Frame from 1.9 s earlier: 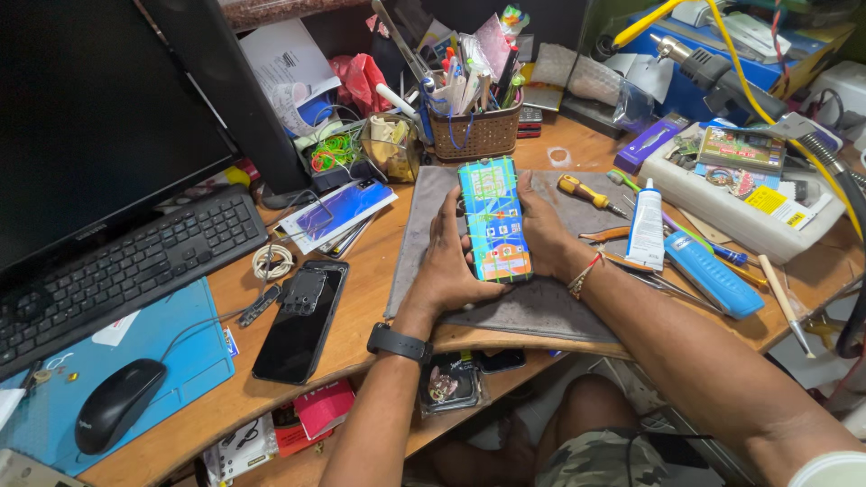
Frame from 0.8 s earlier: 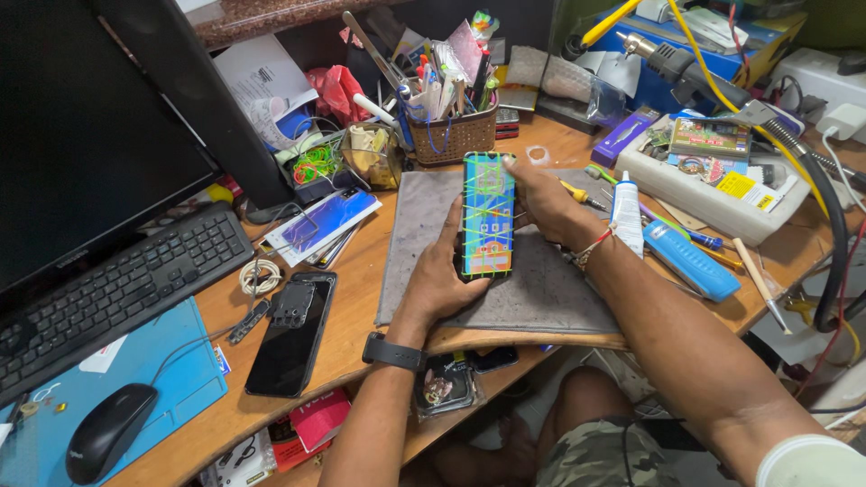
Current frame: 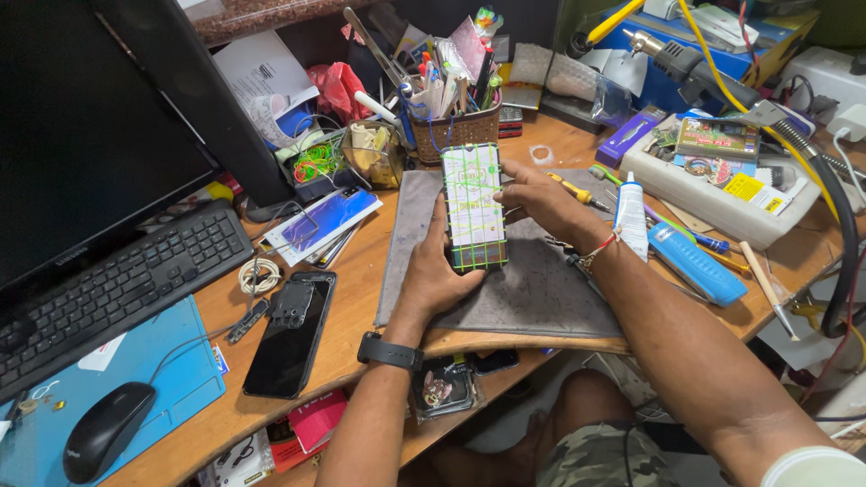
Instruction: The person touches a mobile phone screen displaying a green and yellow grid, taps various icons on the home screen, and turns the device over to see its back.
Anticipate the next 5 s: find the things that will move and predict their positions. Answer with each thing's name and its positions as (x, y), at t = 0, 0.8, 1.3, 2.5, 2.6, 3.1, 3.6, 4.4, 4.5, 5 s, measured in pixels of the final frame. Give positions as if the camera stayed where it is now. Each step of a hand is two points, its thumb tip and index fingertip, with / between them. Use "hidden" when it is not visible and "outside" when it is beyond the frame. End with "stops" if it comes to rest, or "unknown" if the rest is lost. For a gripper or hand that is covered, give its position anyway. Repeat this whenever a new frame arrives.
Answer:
left hand: (483, 267)/(434, 188) (483, 271)/(443, 188) (481, 269)/(442, 188) (483, 273)/(447, 190) (483, 274)/(449, 190) (483, 276)/(452, 191) (484, 277)/(449, 189) (503, 286)/(434, 189) (503, 286)/(431, 191) (492, 267)/(425, 189)
right hand: (499, 194)/(479, 169) (510, 159)/(493, 183) (520, 151)/(494, 175) (515, 160)/(496, 181) (514, 162)/(496, 182) (523, 153)/(495, 172) (512, 162)/(496, 184) (507, 169)/(478, 180) (506, 171)/(477, 184) (495, 182)/(474, 163)

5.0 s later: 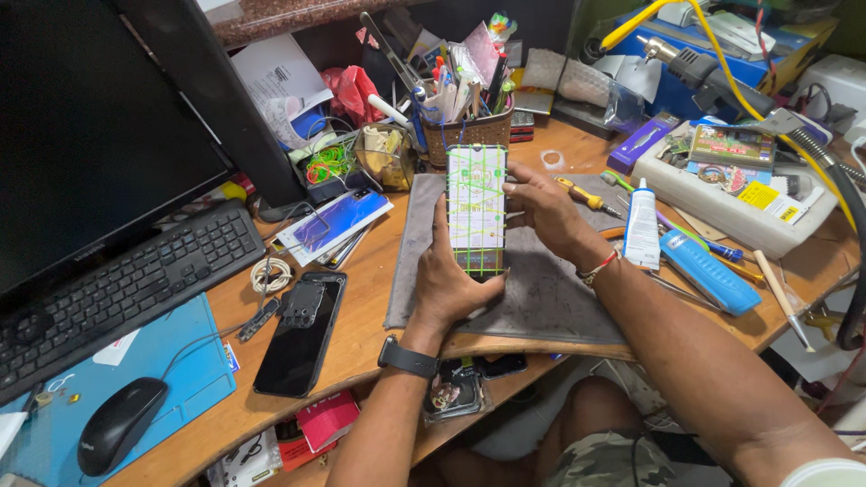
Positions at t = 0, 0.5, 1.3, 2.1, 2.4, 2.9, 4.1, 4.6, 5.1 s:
smartphone wrapped in green and yellow rubber bands: (476, 211) (493, 219) (493, 223) (495, 223) (495, 221) (495, 222) (521, 236) stops
left hand: (502, 271)/(436, 192) (509, 287)/(457, 196) (507, 289)/(460, 194) (507, 288)/(461, 194) (511, 284)/(460, 195) (511, 285)/(458, 195) (515, 306)/(492, 203) stops
right hand: (506, 186)/(484, 167) (537, 160)/(520, 155) (542, 173)/(525, 164) (535, 169)/(525, 163) (527, 174)/(525, 161) (535, 169)/(526, 161) (582, 140)/(566, 178) (578, 140)/(572, 179) (577, 143)/(574, 183)

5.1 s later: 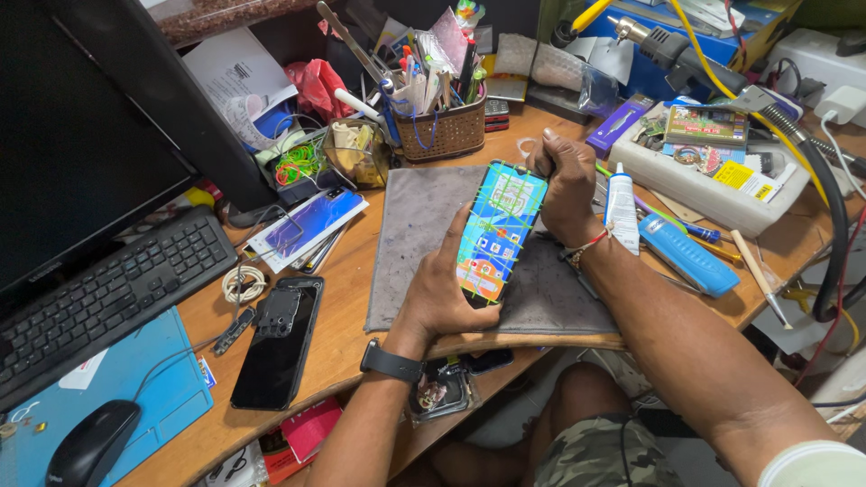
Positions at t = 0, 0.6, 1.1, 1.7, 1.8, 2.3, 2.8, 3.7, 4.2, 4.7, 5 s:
smartphone wrapped in green and yellow rubber bands: (498, 233) (465, 212) (445, 203) (452, 204) (460, 208) (450, 203) (449, 204) (453, 205) (460, 208) (474, 214) (473, 214)
left hand: (492, 302)/(465, 199) (492, 274)/(424, 191) (485, 263)/(405, 193) (488, 267)/(411, 193) (486, 271)/(415, 192) (490, 265)/(407, 192) (493, 266)/(407, 193) (494, 271)/(411, 195) (490, 272)/(418, 194) (488, 282)/(432, 192) (489, 282)/(432, 192)
right hand: (553, 132)/(552, 174) (530, 139)/(503, 148) (473, 232)/(449, 170) (475, 203)/(460, 172) (483, 188)/(469, 167) (479, 206)/(457, 168) (473, 219)/(452, 177) (477, 212)/(453, 184) (487, 187)/(470, 164) (510, 149)/(499, 166) (509, 150)/(504, 168)

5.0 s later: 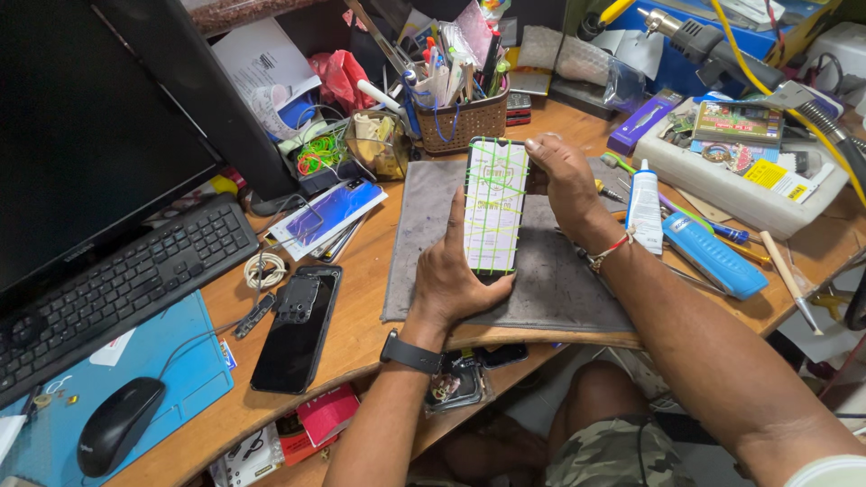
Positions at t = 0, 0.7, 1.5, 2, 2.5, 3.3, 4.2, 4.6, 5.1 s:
smartphone wrapped in green and yellow rubber bands: (494, 207) (482, 200) (489, 202) (486, 203) (477, 198) (463, 195) (463, 194) (466, 195) (472, 196)
left hand: (509, 275)/(454, 184) (504, 265)/(441, 183) (506, 268)/(448, 183) (503, 268)/(444, 182) (506, 263)/(436, 182) (507, 258)/(423, 186) (505, 256)/(423, 185) (508, 257)/(424, 186) (506, 264)/(432, 184)
right hand: (533, 142)/(527, 161) (494, 219)/(481, 160) (496, 178)/(484, 169) (501, 177)/(485, 174) (497, 203)/(482, 165) (483, 212)/(465, 172) (480, 217)/(466, 169) (482, 221)/(468, 171) (486, 218)/(476, 164)

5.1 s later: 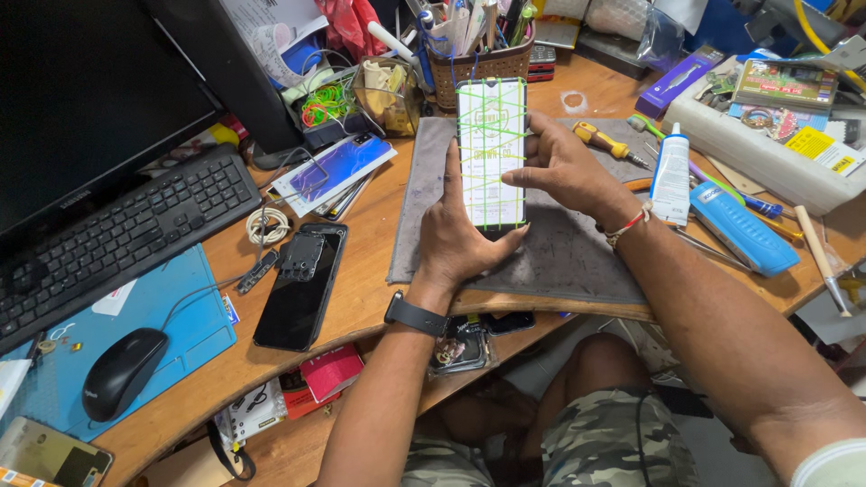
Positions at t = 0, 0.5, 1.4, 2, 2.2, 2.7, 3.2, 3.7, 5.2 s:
right hand: (505, 179)/(497, 119) (507, 158)/(495, 125) (494, 194)/(497, 114) (510, 173)/(496, 117) (520, 151)/(496, 118) (522, 146)/(497, 113) (522, 149)/(499, 113) (520, 153)/(499, 112) (516, 156)/(500, 113)

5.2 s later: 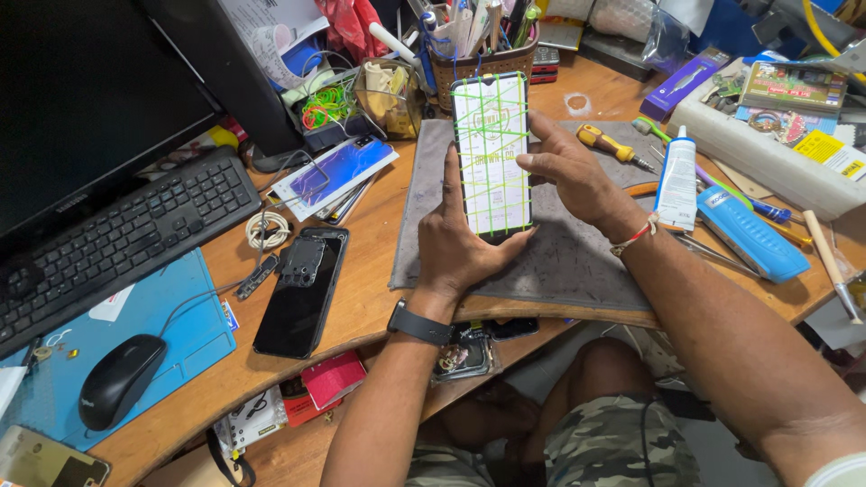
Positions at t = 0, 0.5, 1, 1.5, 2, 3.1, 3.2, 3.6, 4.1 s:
right hand: (521, 160)/(504, 116) (518, 176)/(500, 119) (512, 214)/(499, 118) (509, 224)/(506, 105) (503, 193)/(497, 107) (514, 216)/(500, 112) (513, 218)/(503, 112) (512, 216)/(501, 111) (506, 200)/(501, 110)

